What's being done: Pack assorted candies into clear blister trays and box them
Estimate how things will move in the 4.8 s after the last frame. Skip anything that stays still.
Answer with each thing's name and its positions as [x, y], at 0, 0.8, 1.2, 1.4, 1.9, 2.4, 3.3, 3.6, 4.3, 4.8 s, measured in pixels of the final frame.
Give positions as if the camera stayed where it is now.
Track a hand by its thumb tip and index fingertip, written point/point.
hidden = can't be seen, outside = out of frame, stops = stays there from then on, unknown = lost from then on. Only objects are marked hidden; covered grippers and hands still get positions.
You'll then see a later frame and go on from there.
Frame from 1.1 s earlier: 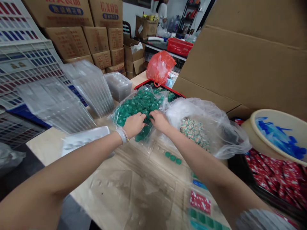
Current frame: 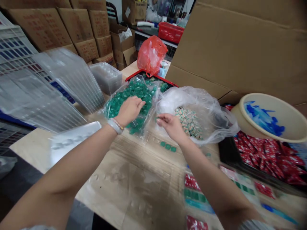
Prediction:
green square candy: [158, 119] [151, 144] [158, 139] [152, 142] stops
green square candy: hidden hidden hidden hidden [151, 161] [159, 180] [167, 175] stops
left hand: [146, 105]/[144, 109] [154, 146]/[153, 148] [152, 161]/[149, 156] [148, 162]/[145, 158] [151, 166]/[153, 159] [161, 182]/[160, 177] [154, 181]/[156, 176] [161, 193]/[162, 180] [170, 205]/[167, 202] [171, 192]/[166, 192]
right hand: [156, 121]/[154, 119] [154, 146]/[150, 140] [159, 140]/[159, 137] [153, 142]/[151, 141] [153, 165]/[151, 163] [162, 181]/[158, 181] [169, 179]/[168, 177] [169, 189]/[165, 178] [168, 206]/[173, 199] [168, 187]/[170, 188]

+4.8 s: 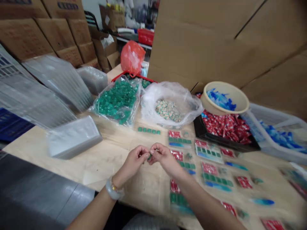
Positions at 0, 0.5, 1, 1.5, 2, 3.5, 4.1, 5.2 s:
green square candy: hidden [135, 134] [136, 131] [150, 151] stops
left hand: [151, 153]/[149, 156] [136, 127]/[136, 135] [137, 128]/[137, 133] [141, 160]/[142, 162] [137, 114]/[135, 118] [139, 139]/[137, 139] [133, 153]/[134, 145] [131, 154]/[135, 146]
right hand: [148, 150]/[151, 152] [148, 92]/[150, 96] [140, 130]/[133, 129] [151, 152]/[151, 153] [151, 136]/[149, 133] [138, 143]/[134, 140] [143, 151]/[141, 154] [137, 151]/[136, 149]

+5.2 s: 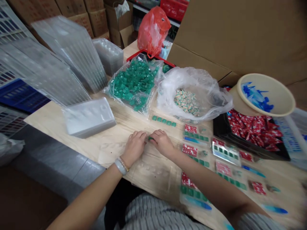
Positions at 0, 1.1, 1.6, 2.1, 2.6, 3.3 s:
handful of green candies: hidden hidden [132, 77] [140, 127] [141, 118] [139, 108]
green square candy: hidden hidden [151, 91] [149, 119] [148, 108] hidden
left hand: [145, 142]/[149, 135] [140, 82]/[138, 78] [133, 72]/[134, 74] [147, 118]/[147, 122] [145, 110]/[145, 112] [139, 99]/[141, 101]
right hand: [150, 140]/[149, 138] [147, 92]/[147, 91] [154, 92]/[153, 94] [150, 120]/[151, 121] [152, 106]/[152, 107] [142, 99]/[144, 100]

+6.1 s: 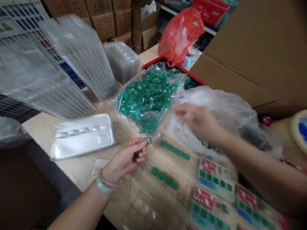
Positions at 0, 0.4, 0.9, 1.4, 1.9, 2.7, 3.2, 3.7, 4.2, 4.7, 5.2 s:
green square candy: [148, 141] [152, 174] [151, 165] stops
handful of green candies: [138, 153] [134, 192] [125, 212] outside outside [151, 227] outside outside outside outside outside
left hand: [148, 145]/[146, 147] [141, 180]/[141, 181] [126, 208]/[131, 197] outside outside [159, 229]/[157, 214] outside/[164, 227] outside outside/[150, 219] outside outside
right hand: [179, 114]/[175, 110] [151, 178]/[147, 176] [143, 191]/[145, 177] outside/[156, 227] outside outside outside outside outside/[167, 229] outside outside

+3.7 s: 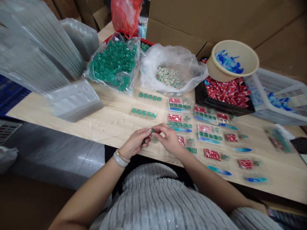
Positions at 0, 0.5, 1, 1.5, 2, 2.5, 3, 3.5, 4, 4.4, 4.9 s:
handful of green candies: [144, 141] [137, 134] [144, 136] [144, 136] [144, 136] [154, 137] [154, 136] [155, 135] [149, 134] [144, 133] hidden
left hand: [152, 130]/[152, 135] [137, 137]/[139, 128] [144, 134]/[147, 129] [145, 135]/[146, 130] [144, 135]/[146, 130] [154, 139]/[157, 137] [152, 137]/[155, 136] [154, 138]/[156, 136] [155, 139]/[156, 133] [138, 122]/[146, 124] [142, 131]/[146, 126]
right hand: [155, 133]/[153, 131] [156, 139]/[154, 137] [162, 132]/[162, 133] [154, 140]/[153, 139] [152, 140]/[152, 137] [157, 140]/[156, 138] [158, 140]/[156, 137] [158, 137]/[157, 138] [160, 137]/[157, 135] [149, 135]/[145, 132] [153, 130]/[149, 129]

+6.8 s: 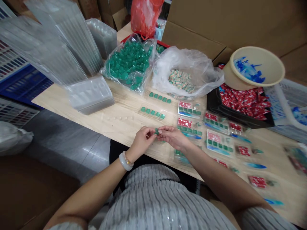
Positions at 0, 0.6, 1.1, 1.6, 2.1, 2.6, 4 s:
left hand: [155, 135]/[156, 134] [146, 139]/[149, 134] [145, 132]/[147, 124] [131, 64]/[130, 61] [124, 52]/[124, 51] [137, 68]/[135, 73] [142, 134]/[142, 132]
right hand: [159, 132]/[160, 131] [157, 137]/[153, 138] [157, 130]/[156, 124] [147, 66]/[143, 65] [136, 54]/[133, 52] [137, 69]/[132, 64] [147, 138]/[148, 132]

